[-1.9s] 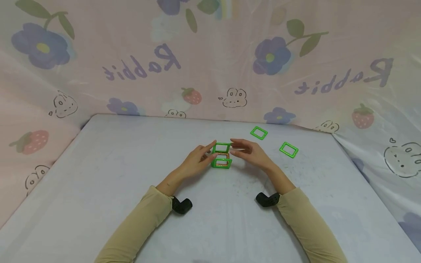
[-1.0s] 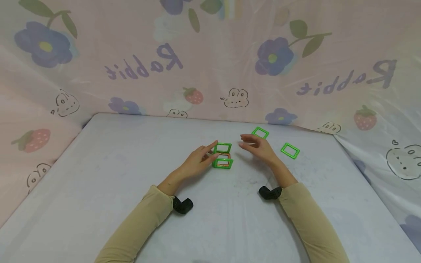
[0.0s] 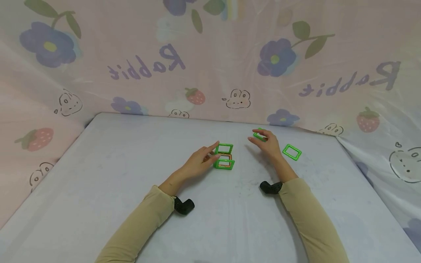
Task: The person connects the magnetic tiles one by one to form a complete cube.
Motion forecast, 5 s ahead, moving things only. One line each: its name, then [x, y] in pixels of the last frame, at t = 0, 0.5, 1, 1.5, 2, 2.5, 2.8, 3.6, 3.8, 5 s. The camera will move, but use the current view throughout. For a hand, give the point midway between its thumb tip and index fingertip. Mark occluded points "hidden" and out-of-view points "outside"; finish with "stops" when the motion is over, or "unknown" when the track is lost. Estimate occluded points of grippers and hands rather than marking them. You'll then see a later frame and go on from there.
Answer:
right hand: [254, 135] [258, 132] [260, 130] [260, 128] [261, 129] [261, 130] [262, 131] [262, 132] [262, 132] [264, 128]

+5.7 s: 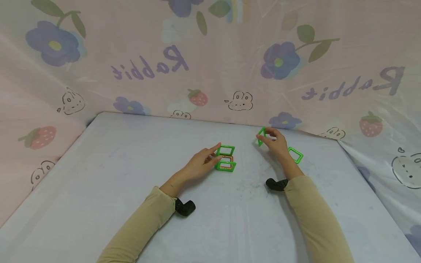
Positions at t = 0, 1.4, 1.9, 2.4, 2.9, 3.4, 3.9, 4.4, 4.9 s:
green square magnetic tile: [262, 137] [253, 142] [251, 143] [249, 146] [247, 149] [244, 152] [242, 155] [240, 157] [238, 158]
right hand: [264, 132] [257, 138] [255, 140] [253, 143] [252, 146] [249, 149] [246, 151] [244, 154] [242, 156]

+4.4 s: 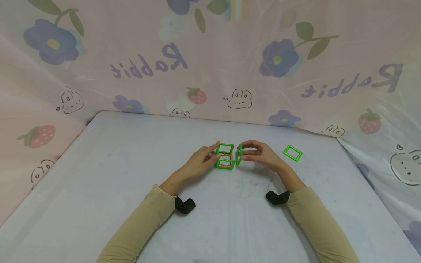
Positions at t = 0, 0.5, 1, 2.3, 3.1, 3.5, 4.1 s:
right hand: [243, 152] [242, 154] [240, 154] [239, 154] [256, 150] [262, 149] [271, 148]

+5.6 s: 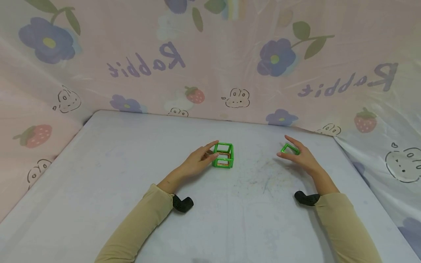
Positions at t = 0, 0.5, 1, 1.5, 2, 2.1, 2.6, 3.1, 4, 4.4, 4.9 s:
green square magnetic tile: [290, 151] [290, 151] [291, 152] [290, 153] [286, 153] [285, 153] [279, 152] [274, 152] [263, 149] [258, 149] [250, 149]
right hand: [286, 145] [289, 147] [290, 150] [291, 151] [287, 151] [285, 150] [280, 151] [274, 151] [263, 148] [258, 148] [250, 149]

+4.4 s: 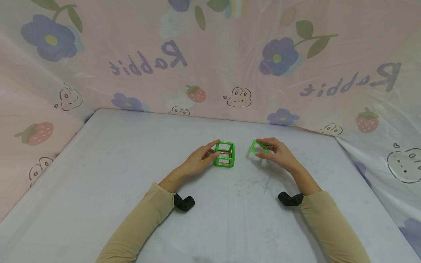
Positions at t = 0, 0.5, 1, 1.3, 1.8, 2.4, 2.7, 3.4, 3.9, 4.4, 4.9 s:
green square magnetic tile: [259, 148] [251, 148] [246, 148] [243, 147] [239, 146] [231, 144] [228, 144] [228, 147] stops
right hand: [259, 148] [252, 149] [246, 148] [243, 147] [239, 147] [231, 145] [229, 145] [228, 148] stops

